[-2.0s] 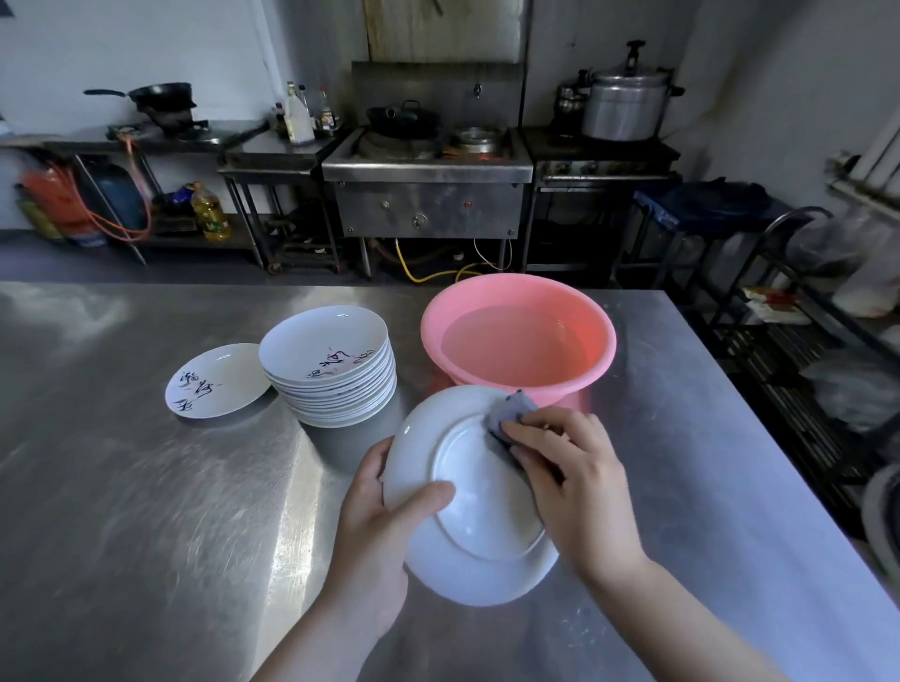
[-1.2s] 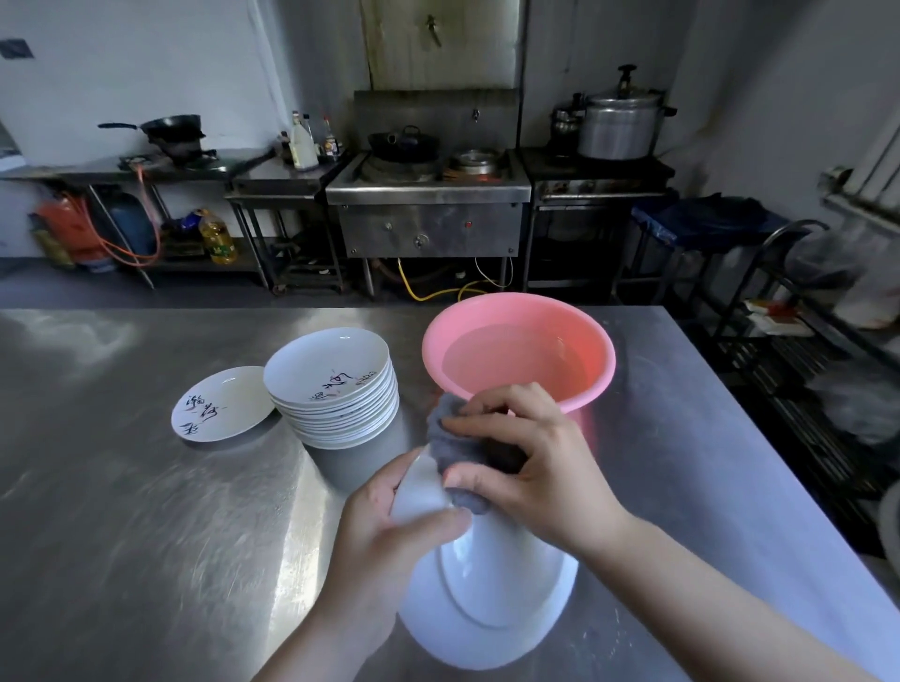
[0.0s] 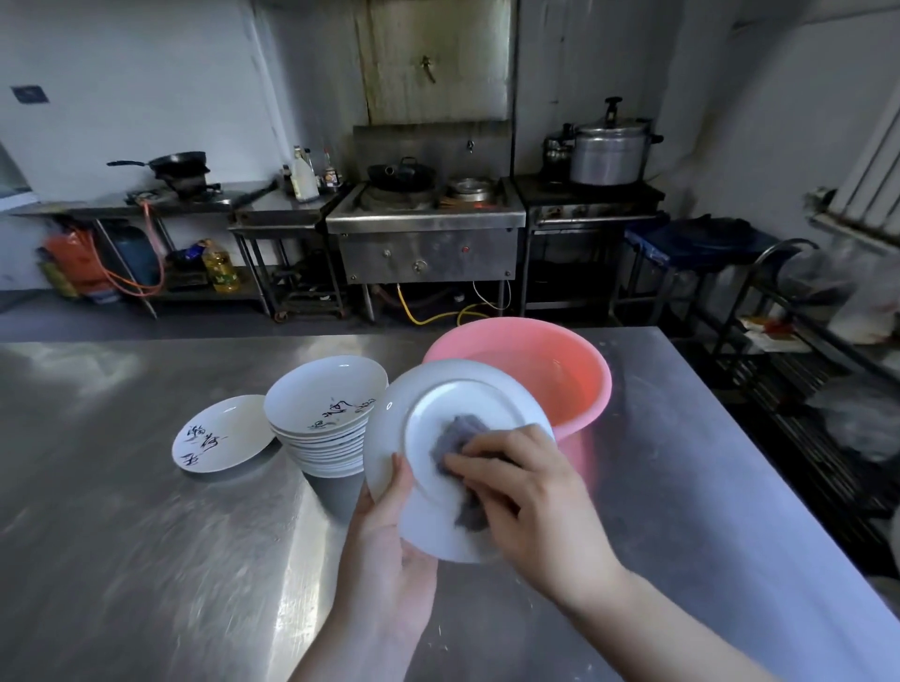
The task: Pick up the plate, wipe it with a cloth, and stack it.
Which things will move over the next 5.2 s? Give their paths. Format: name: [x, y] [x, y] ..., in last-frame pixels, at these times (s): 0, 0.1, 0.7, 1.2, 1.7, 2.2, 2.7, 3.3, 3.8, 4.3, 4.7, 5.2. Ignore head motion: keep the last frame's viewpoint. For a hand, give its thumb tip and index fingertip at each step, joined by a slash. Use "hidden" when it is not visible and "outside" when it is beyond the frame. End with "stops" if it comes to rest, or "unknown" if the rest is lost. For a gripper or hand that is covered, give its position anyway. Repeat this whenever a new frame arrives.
white plate with black calligraphy: [458, 460] [457, 461] [466, 433] [478, 497] [475, 548] [458, 455] [442, 472] [455, 520] [456, 544] [446, 510] [400, 489] [267, 433]
gray cloth: [465, 461] [487, 440] [521, 446] [525, 410] [466, 449] [465, 495] [505, 463] [521, 458] [535, 536] [519, 516] [468, 539] [398, 490]
left hand: [409, 456]/[430, 428] [414, 456]/[429, 427] [411, 432]/[420, 399] [464, 467]/[450, 397] [463, 501]/[470, 428] [412, 456]/[408, 411] [393, 467]/[403, 425] [430, 514]/[441, 460] [454, 545]/[470, 507] [435, 509]/[383, 475] [376, 530]/[338, 475] [235, 482]/[194, 411]
right hand: [478, 468]/[452, 451] [495, 449]/[476, 428] [537, 458]/[521, 433] [529, 392]/[504, 376] [485, 445]/[458, 437] [469, 510]/[452, 484] [513, 466]/[498, 445] [515, 436]/[499, 410] [514, 505]/[506, 513] [514, 498]/[508, 502] [459, 516]/[451, 509] [391, 459]/[384, 439]

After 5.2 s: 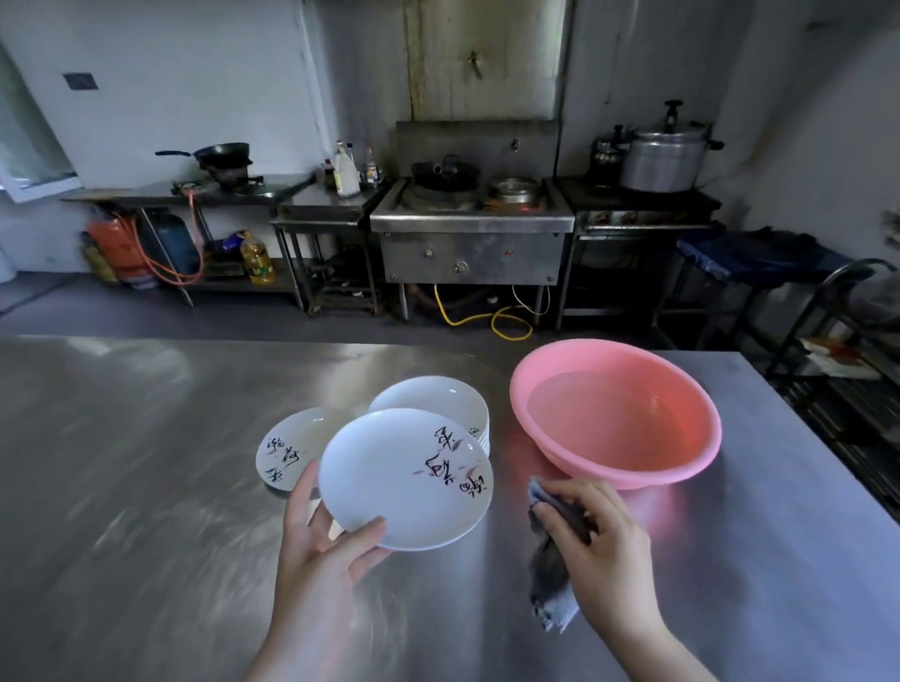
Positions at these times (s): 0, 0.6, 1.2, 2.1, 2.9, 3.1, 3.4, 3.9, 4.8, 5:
white plate with black calligraphy: [405, 478] [408, 430] [424, 419] stops
white plate with black calligraphy: [302, 449] [302, 449] [302, 449] [309, 462] [522, 672] outside outside outside outside outside
gray cloth: [554, 553] [519, 529] [475, 533] [381, 546] outside outside outside outside [605, 614] [582, 617]
left hand: [384, 535]/[332, 453] [413, 478]/[369, 417] [407, 474]/[359, 431] [288, 508]/[270, 492] outside/[453, 662] outside/[511, 680] [530, 666]/[515, 651] [529, 658]/[536, 647] outside/[553, 662] [560, 636]/[554, 608]
right hand: [537, 514]/[537, 495] [508, 502]/[508, 480] [465, 508]/[461, 486] [373, 524]/[367, 505] [593, 657]/[598, 637] [639, 664]/[650, 656] [636, 659]/[621, 637] outside [627, 644]/[604, 630] [603, 645]/[575, 629]

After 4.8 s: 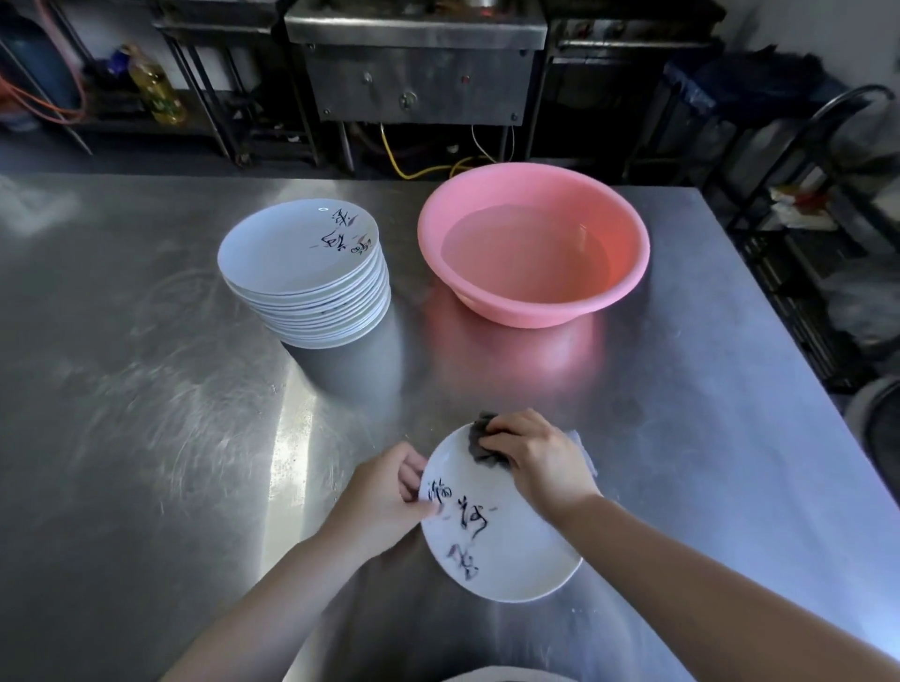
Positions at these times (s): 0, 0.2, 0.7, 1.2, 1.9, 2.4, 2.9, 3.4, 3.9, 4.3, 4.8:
white plate with black calligraphy: [503, 513] [508, 498] [493, 506] [496, 508] [504, 514] [497, 496] [489, 492] [491, 501] [493, 480] [485, 453] [456, 422]
gray cloth: [488, 440] [465, 444] [473, 440] [472, 440] [498, 442] [500, 436] [462, 539] [543, 530] [569, 508] [558, 430] [559, 383]
left hand: [432, 507]/[427, 483] [440, 461]/[438, 437] [443, 461]/[438, 441] [447, 449]/[442, 438] [428, 473]/[428, 468] [435, 451]/[421, 458] [413, 465]/[408, 477] [453, 566]/[460, 534] [479, 531]/[474, 512] [478, 432]/[464, 434] [432, 420]/[407, 354]
right hand: [506, 465]/[483, 454] [483, 467]/[456, 455] [487, 460]/[466, 450] [473, 454]/[466, 447] [495, 451]/[495, 446] [501, 441]/[496, 433] [458, 553]/[455, 548] [528, 520]/[528, 513] [544, 485]/[547, 480] [533, 391]/[536, 383] [540, 332]/[543, 315]

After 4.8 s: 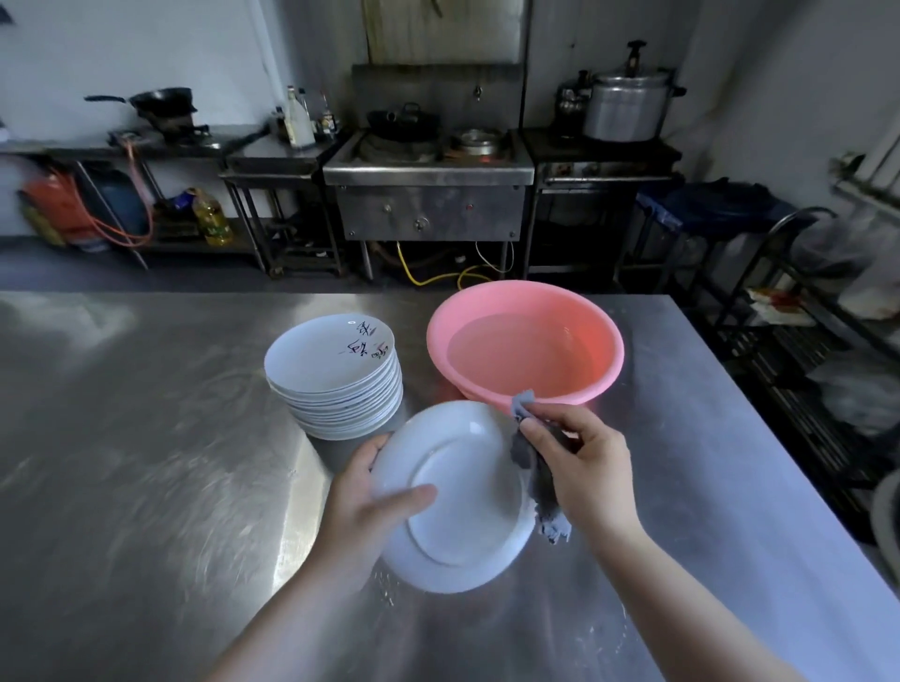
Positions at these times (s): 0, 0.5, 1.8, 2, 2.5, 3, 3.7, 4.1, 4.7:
white plate with black calligraphy: [454, 496] [363, 417] [285, 269] [258, 264] [232, 323] [216, 281] [279, 225] [283, 238] [258, 277]
gray cloth: [539, 465] [409, 325] [314, 269] [349, 225] [275, 221] [322, 199] [306, 274] [427, 250] [340, 219]
left hand: [436, 496]/[417, 442] [344, 430]/[347, 349] [249, 262]/[253, 218] [226, 248]/[227, 187] [213, 276]/[242, 212] [153, 233]/[197, 169] [208, 212]/[224, 182] [237, 216]/[211, 162] [213, 248]/[230, 178]
right hand: [522, 424]/[522, 410] [394, 311]/[376, 295] [316, 253]/[301, 227] [348, 207]/[332, 178] [259, 203]/[237, 183] [305, 160]/[283, 136] [314, 278]/[303, 251] [427, 221]/[421, 197] [334, 188]/[325, 168]

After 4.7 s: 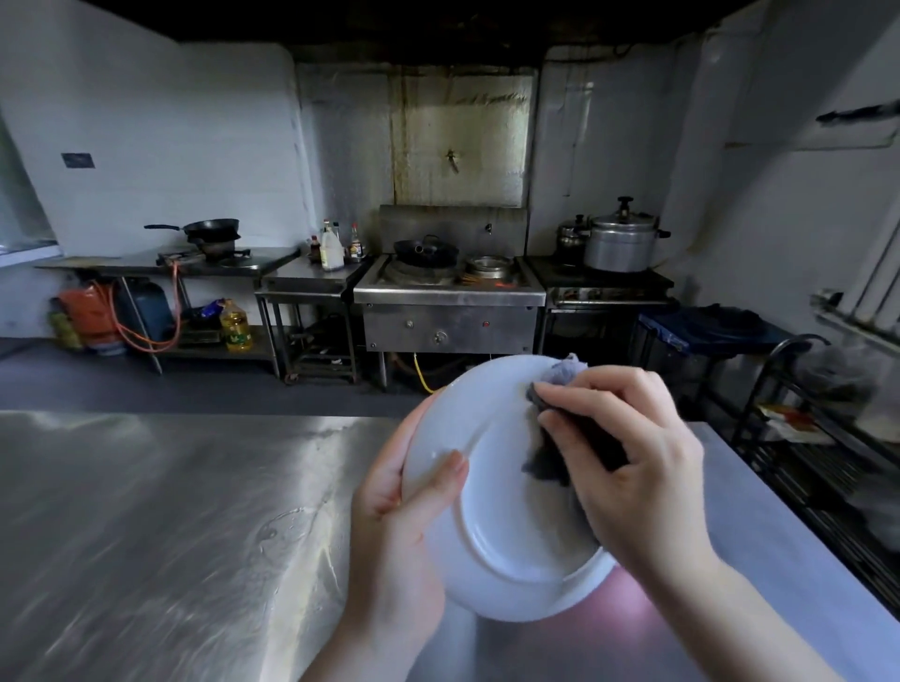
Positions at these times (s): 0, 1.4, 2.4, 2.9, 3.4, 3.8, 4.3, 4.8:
white plate with black calligraphy: [509, 487] [497, 494] [453, 575] [437, 529] [417, 522] [388, 500] [397, 497] [413, 492]
gray cloth: [561, 429] [568, 470] [538, 571] [529, 561] [506, 584] [475, 532] [465, 539] [468, 547]
left hand: [477, 464]/[468, 393] [472, 474]/[460, 417] [463, 552]/[481, 528] [429, 510]/[374, 490] [395, 557]/[364, 507] [376, 523]/[331, 479] [413, 552]/[342, 475] [420, 552]/[376, 490]
right hand: [555, 403]/[545, 386] [557, 422]/[552, 409] [497, 532]/[488, 524] [502, 522]/[496, 522] [479, 544]/[474, 527] [463, 492]/[461, 476] [458, 512]/[453, 490] [461, 517]/[458, 495]

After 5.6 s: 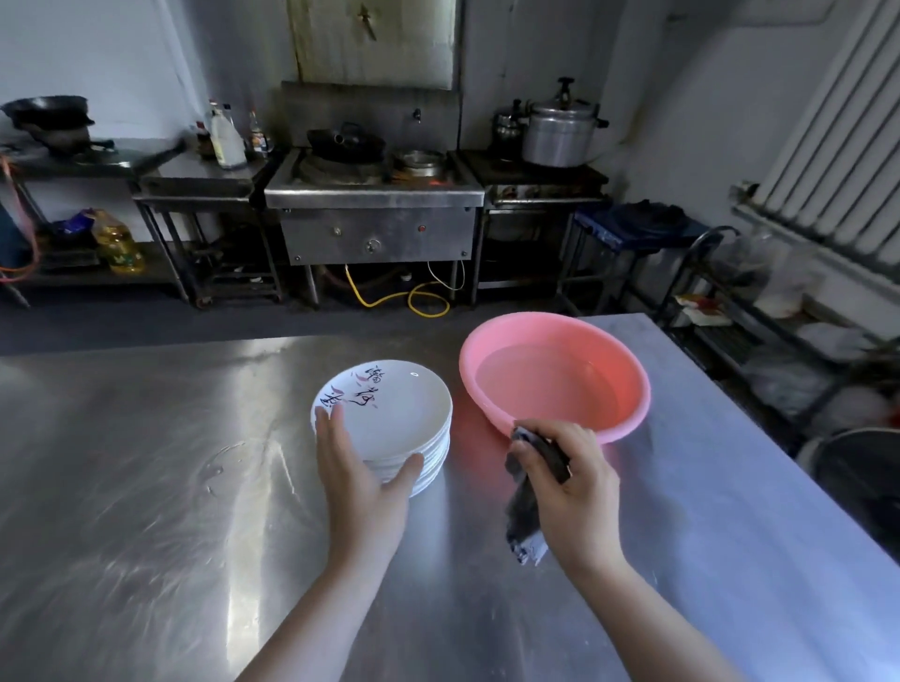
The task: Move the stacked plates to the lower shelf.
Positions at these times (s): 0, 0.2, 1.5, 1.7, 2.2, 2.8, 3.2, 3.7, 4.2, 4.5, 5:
gray cloth: [530, 492] [624, 512] [870, 681] [870, 681] hidden hidden hidden hidden hidden hidden hidden
left hand: [418, 460]/[344, 402] [515, 517]/[494, 447] [617, 625]/[595, 568] [479, 588]/[459, 531] [220, 238]/[147, 149] outside outside [210, 288]/[158, 221] [324, 419]/[292, 399] [344, 421]/[337, 399] [329, 420]/[348, 414]
right hand: [519, 451]/[518, 432] [617, 473]/[624, 457] [709, 600]/[697, 550] [584, 554]/[575, 498] [390, 283]/[401, 204] outside outside [447, 264]/[475, 189] [424, 389]/[444, 354] [408, 409]/[423, 379] [425, 389]/[414, 380]

